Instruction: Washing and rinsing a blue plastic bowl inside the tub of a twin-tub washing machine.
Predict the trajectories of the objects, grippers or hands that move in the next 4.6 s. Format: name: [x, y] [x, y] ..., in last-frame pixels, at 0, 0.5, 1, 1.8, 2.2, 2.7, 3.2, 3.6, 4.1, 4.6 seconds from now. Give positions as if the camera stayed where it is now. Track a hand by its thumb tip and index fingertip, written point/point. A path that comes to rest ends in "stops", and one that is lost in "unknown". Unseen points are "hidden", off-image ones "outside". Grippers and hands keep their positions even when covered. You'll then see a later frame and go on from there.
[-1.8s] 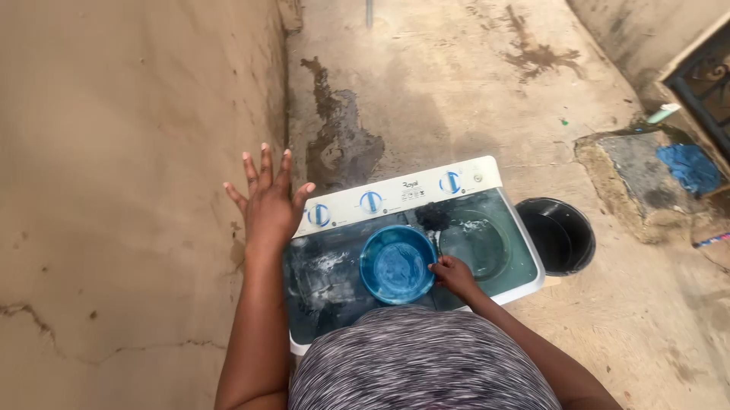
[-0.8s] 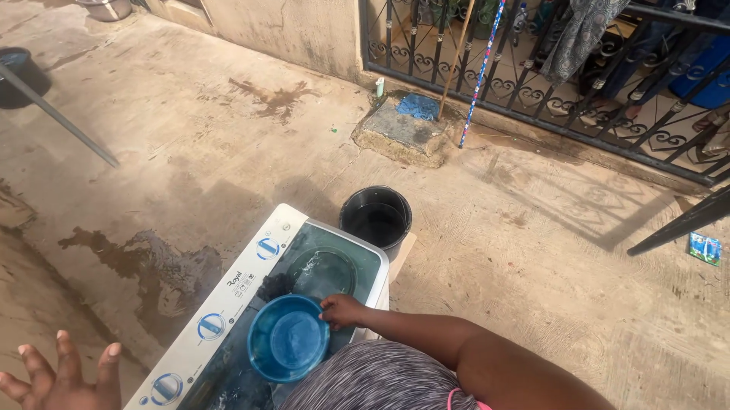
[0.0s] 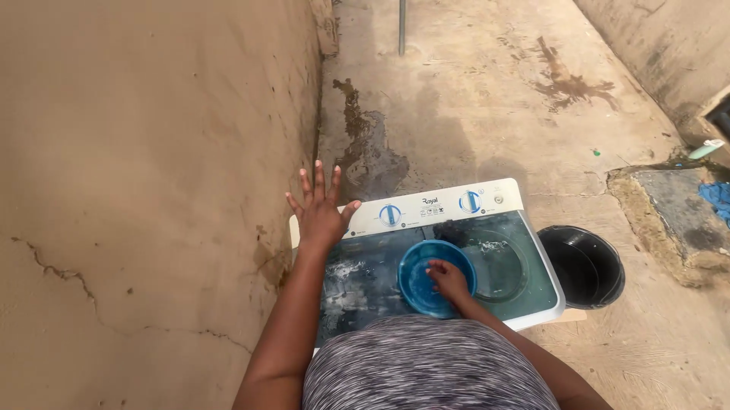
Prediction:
left hand: [360, 203]/[336, 169] [357, 210]/[332, 182] [338, 211]/[316, 186] [332, 213]/[309, 186] [338, 206]/[317, 178] [337, 209]/[314, 180] [332, 211]/[308, 183] [339, 210]/[318, 180] [355, 203]/[337, 172] [352, 207]/[332, 174]
right hand: [428, 268]/[429, 260] [460, 256]/[453, 255] [427, 192]/[424, 193] [462, 236]/[459, 237] [475, 257]/[468, 257] [431, 210]/[427, 211] [345, 190]/[337, 189] [421, 209]/[411, 207] [469, 253]/[460, 249] [453, 255]/[449, 255]

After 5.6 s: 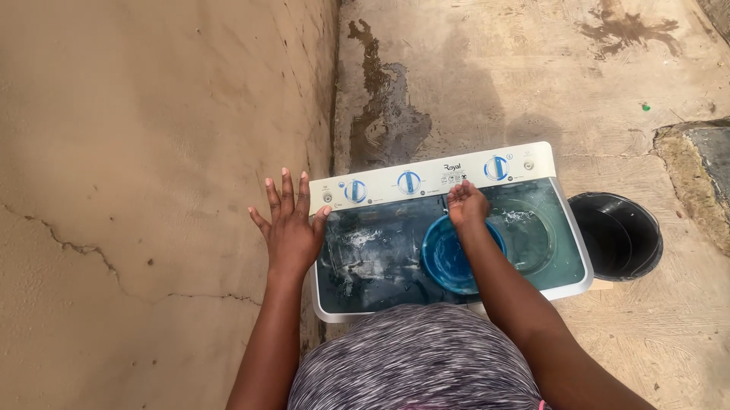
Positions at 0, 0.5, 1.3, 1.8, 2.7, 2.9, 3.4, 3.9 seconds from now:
left hand: [328, 207]/[303, 176] [326, 208]/[301, 178] [363, 192]/[339, 160] [365, 193]/[344, 159] [362, 194]/[341, 161] [360, 195]/[340, 161] [357, 195]/[336, 163] [355, 199]/[334, 167]
right hand: [468, 181]/[462, 181] [399, 174]/[395, 166] [465, 260]/[462, 252] [453, 279]/[446, 258] [449, 255]/[456, 240] [459, 232]/[462, 238] [468, 232]/[463, 235] [480, 193]/[478, 199]

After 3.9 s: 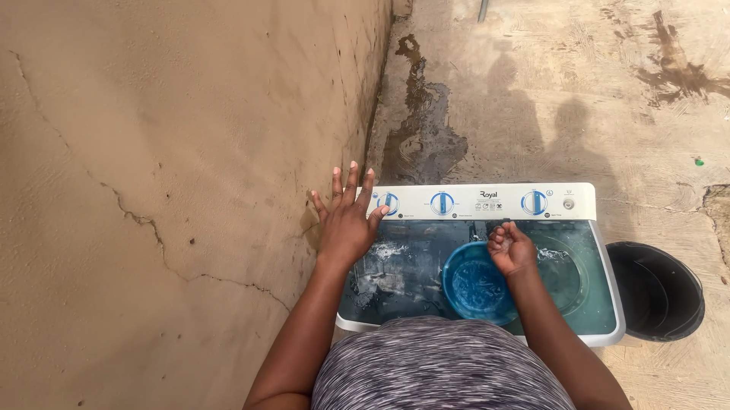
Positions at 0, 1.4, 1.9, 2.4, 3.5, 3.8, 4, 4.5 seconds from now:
right hand: [508, 221]/[504, 226] [491, 272]/[488, 269] [480, 252]/[477, 255] [433, 187]/[427, 183] [481, 272]/[480, 266] [502, 262]/[496, 260] [474, 259]/[463, 261] [514, 198]/[503, 195]

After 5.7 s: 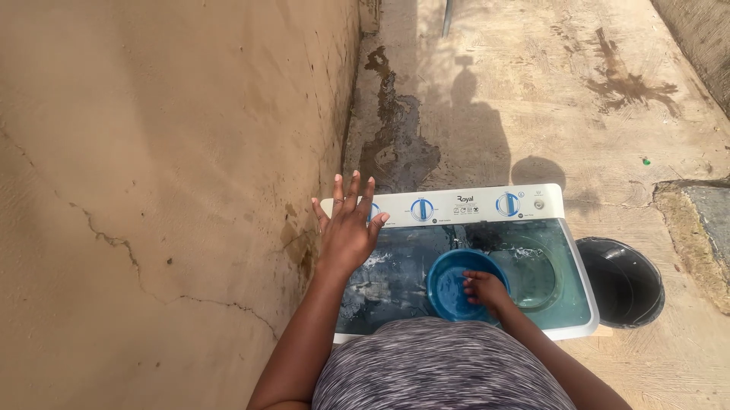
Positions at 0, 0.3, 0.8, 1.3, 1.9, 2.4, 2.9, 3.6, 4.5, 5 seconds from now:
right hand: [469, 278]/[462, 273] [479, 269]/[474, 271] [463, 252]/[462, 261] [449, 173]/[441, 174] [459, 197]/[453, 190] [457, 290]/[461, 291] [442, 283]/[452, 298] [432, 181]/[430, 174] [447, 284]/[450, 282] [438, 303]/[442, 313]

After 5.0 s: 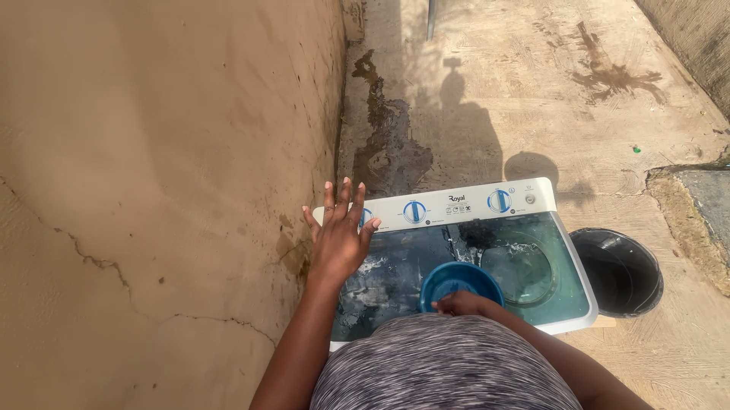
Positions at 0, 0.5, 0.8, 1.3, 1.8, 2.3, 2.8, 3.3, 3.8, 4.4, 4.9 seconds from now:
right hand: [436, 307]/[441, 316] [497, 187]/[488, 192] [434, 179]/[427, 174] [438, 190]/[431, 183] [452, 274]/[448, 274] [447, 286]/[453, 280] [445, 290]/[455, 291] [455, 243]/[457, 257] [437, 185]/[430, 184] [433, 199]/[427, 195] [466, 273]/[466, 257]

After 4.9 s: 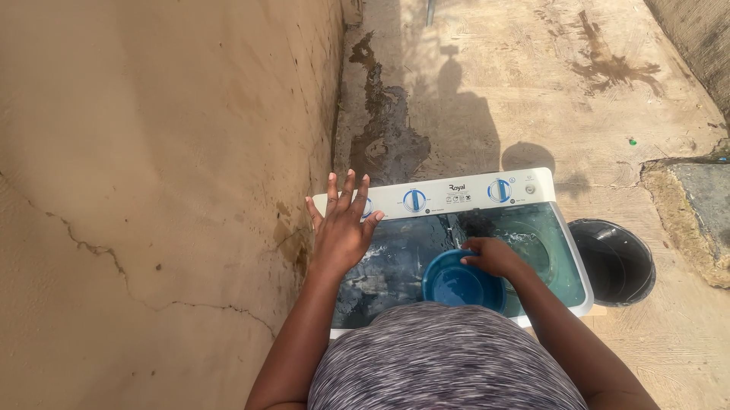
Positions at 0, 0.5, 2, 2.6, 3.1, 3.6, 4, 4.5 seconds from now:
blue plastic bowl: [463, 286] [461, 285] [448, 166] [535, 190] [574, 230] [604, 251] [632, 258] [632, 257]
left hand: [382, 214]/[365, 180] [384, 216]/[366, 181] [381, 213]/[367, 179] [392, 210]/[379, 175] [403, 215]/[391, 183] [418, 224]/[407, 195] [451, 221]/[440, 195] [473, 224]/[465, 193]
right hand: [463, 261]/[463, 246] [481, 264]/[483, 256] [459, 174]/[472, 176] [550, 210]/[552, 214] [588, 256]/[587, 259] [612, 280]/[612, 284] [639, 290]/[635, 291] [636, 287]/[632, 289]

